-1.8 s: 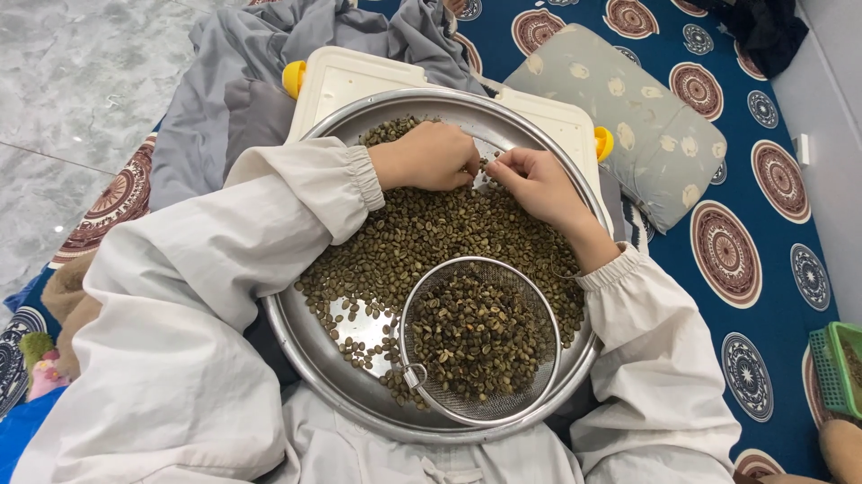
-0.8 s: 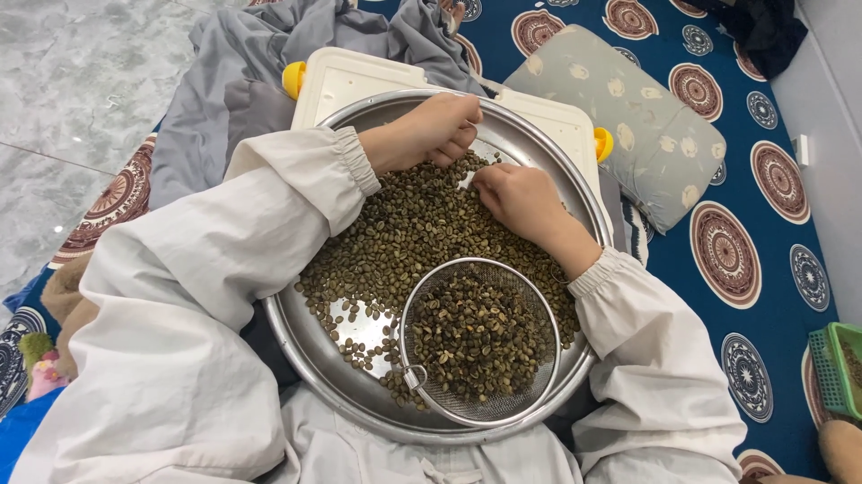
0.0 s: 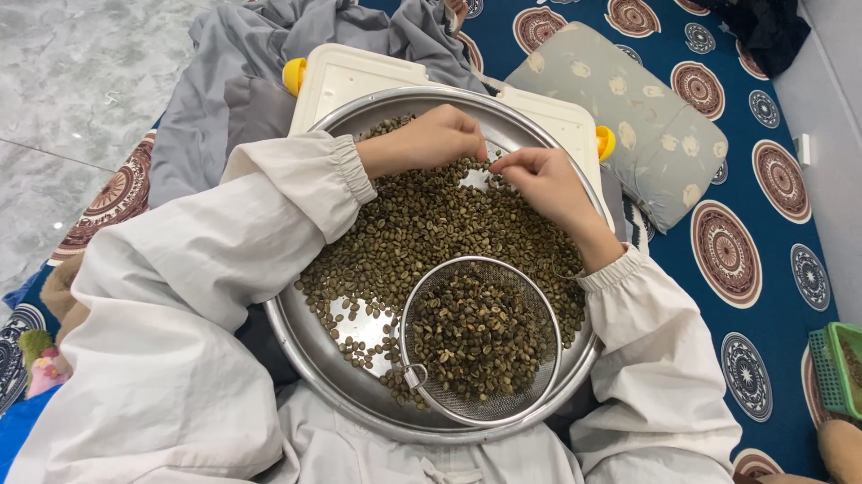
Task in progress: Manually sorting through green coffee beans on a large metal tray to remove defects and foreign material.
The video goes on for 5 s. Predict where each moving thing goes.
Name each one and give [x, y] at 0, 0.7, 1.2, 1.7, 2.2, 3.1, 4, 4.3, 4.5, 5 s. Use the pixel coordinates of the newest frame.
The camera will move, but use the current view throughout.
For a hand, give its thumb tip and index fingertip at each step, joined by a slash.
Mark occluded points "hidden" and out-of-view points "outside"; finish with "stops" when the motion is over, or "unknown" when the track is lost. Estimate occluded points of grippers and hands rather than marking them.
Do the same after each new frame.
left hand: [469, 148]/[483, 161] [463, 188]/[465, 188] [471, 159]/[464, 168] [465, 179]/[464, 188] [456, 179]/[461, 175] [468, 180]/[467, 175] [462, 134]/[463, 138] [476, 163]/[477, 176] [471, 163]/[467, 178] [481, 153]/[490, 166]
right hand: [513, 169]/[497, 171] [503, 161]/[500, 165] [495, 191]/[485, 184] [494, 179]/[487, 173] [485, 186]/[482, 179] [490, 193]/[479, 182] [521, 171]/[513, 170] [495, 192]/[484, 180] [494, 192]/[487, 182] [509, 162]/[499, 161]

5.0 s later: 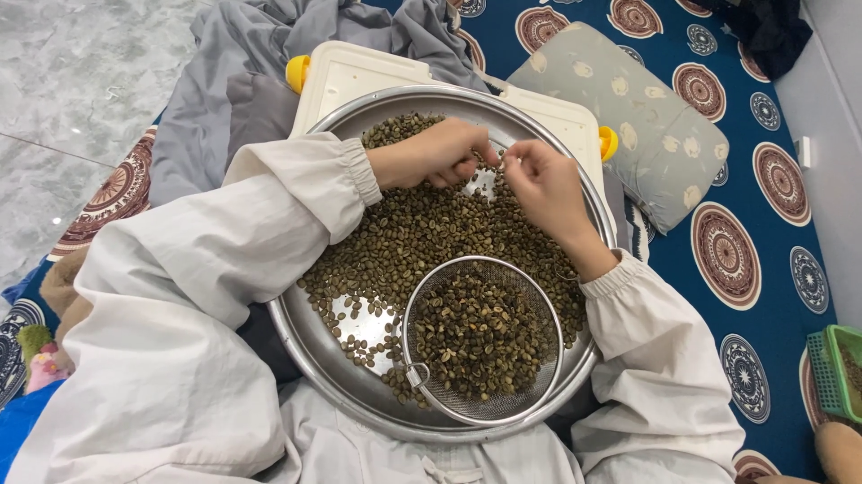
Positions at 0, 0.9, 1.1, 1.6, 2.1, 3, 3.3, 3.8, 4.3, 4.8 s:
left hand: [484, 151]/[494, 164] [482, 174]/[474, 180] [468, 188]/[473, 195] [475, 185]/[476, 184] [493, 167]/[488, 173] [475, 149]/[469, 160] [484, 152]/[474, 168] [491, 143]/[468, 165] stops
right hand: [512, 160]/[503, 159] [504, 196]/[495, 181] [502, 196]/[494, 185] [499, 189]/[505, 180] [551, 148]/[540, 144] [514, 179]/[494, 171] [515, 182]/[497, 178] [502, 185]/[493, 173] [517, 158]/[509, 159] [511, 183]/[496, 175]

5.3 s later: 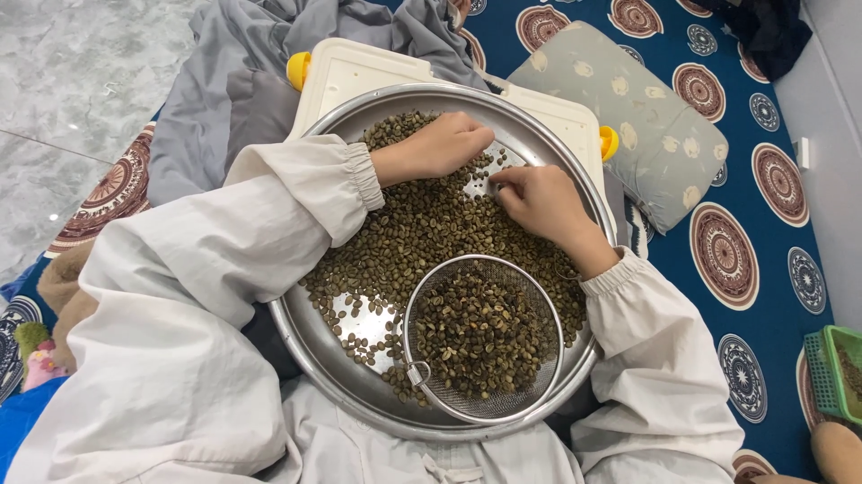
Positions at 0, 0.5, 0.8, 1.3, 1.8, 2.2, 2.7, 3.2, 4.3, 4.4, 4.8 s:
left hand: [497, 140]/[461, 163] [479, 165]/[466, 183] [472, 178]/[469, 180] [479, 137]/[494, 153] [472, 179]/[475, 181] [477, 188]/[475, 187] [477, 193]/[476, 190] [475, 191]/[471, 187] [477, 159]/[482, 182] [473, 159]/[476, 168] [466, 187]/[464, 189]
right hand: [508, 188]/[494, 180] [495, 190]/[486, 180] [491, 184]/[490, 176] [505, 187]/[497, 182] [500, 193]/[498, 186] [523, 157]/[514, 160] [508, 189]/[493, 188] [503, 196]/[492, 189] [508, 196]/[501, 189] [508, 194]/[504, 187] [523, 159]/[510, 163]

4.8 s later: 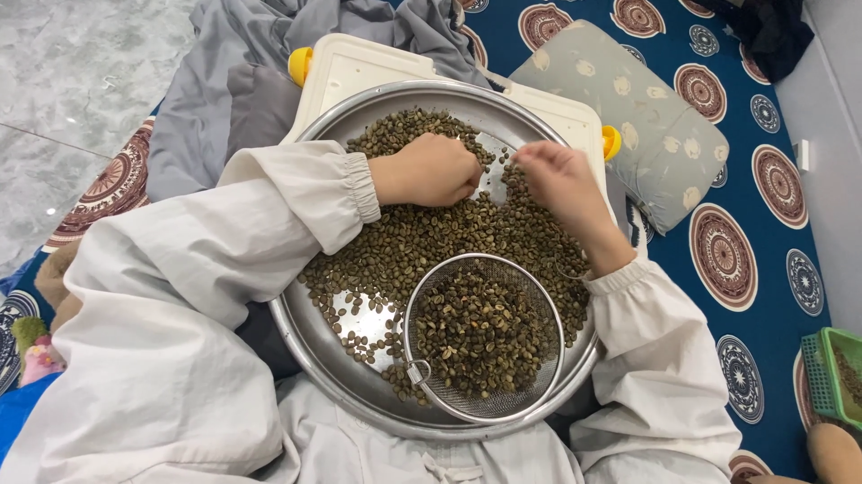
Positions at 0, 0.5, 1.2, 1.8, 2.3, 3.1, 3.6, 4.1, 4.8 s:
left hand: [468, 185]/[466, 186] [482, 118]/[490, 136] [480, 130]/[480, 115] [463, 182]/[460, 185] [458, 180]/[448, 180] [478, 171]/[475, 167] [470, 144]/[465, 155] [480, 183]/[480, 186] [481, 193]/[481, 189]
right hand: [525, 157]/[512, 161] [496, 185]/[490, 184] [503, 184]/[496, 179] [481, 195]/[473, 187] [482, 200]/[487, 194] [543, 147]/[541, 133] [515, 164]/[503, 166] [496, 185]/[493, 180] [527, 154]/[521, 157]

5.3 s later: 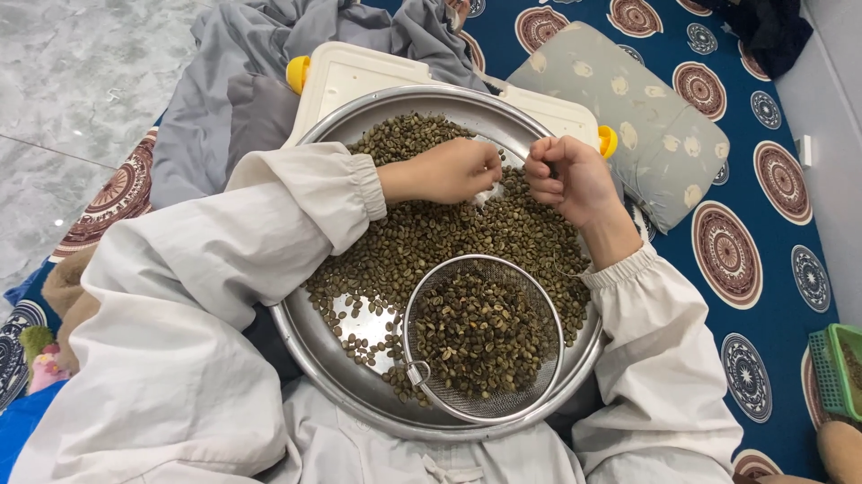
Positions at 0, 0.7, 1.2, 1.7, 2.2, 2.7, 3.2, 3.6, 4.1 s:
pile of green coffee beans: [427, 231] [427, 231] [427, 231] [428, 218] [422, 211] [417, 204] [410, 202] [417, 220] [417, 220]
left hand: [493, 176]/[492, 178] [513, 195]/[521, 205] [517, 384]/[521, 375] [509, 399]/[529, 361] [504, 402]/[541, 376] [508, 396]/[550, 376] [506, 266]/[576, 292] [472, 135]/[480, 134] [434, 166]/[432, 163]
right hand: [548, 152]/[536, 150] [540, 327]/[480, 345] [565, 284]/[572, 238] [524, 303]/[539, 231] [492, 244]/[502, 190] [457, 190]/[460, 139] [469, 172]/[459, 138] [509, 166]/[504, 157] [460, 181]/[455, 173]

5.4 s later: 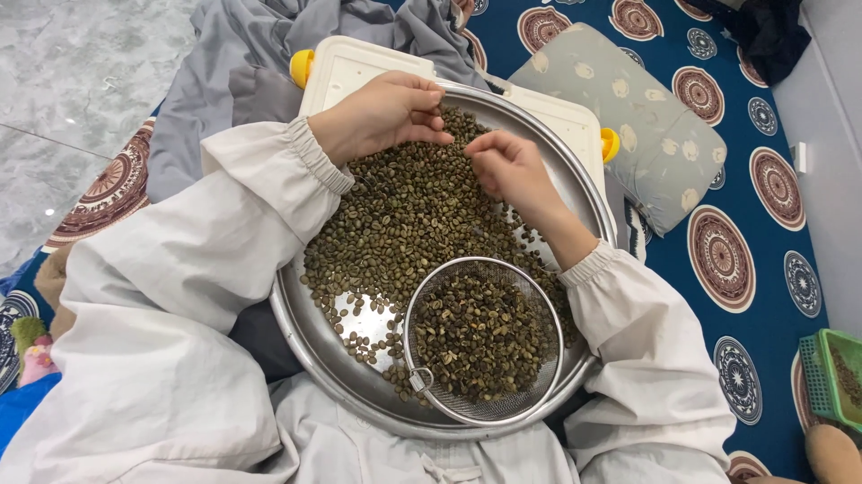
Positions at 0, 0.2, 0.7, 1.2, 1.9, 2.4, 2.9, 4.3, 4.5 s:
left hand: [438, 94]/[446, 99] [435, 94]/[443, 98] [440, 109]/[446, 107] [464, 143]/[466, 140] [446, 117]/[450, 114] [446, 104]/[444, 105] [438, 102]/[442, 116] [422, 130]/[422, 130] [397, 115]/[400, 118]
right hand: [478, 159]/[467, 154] [451, 180]/[447, 177] [452, 174]/[451, 175] [480, 124]/[457, 145] [447, 183]/[441, 172] [484, 122]/[483, 127] [455, 174]/[448, 170] [461, 151]/[449, 150] [439, 174]/[431, 165]

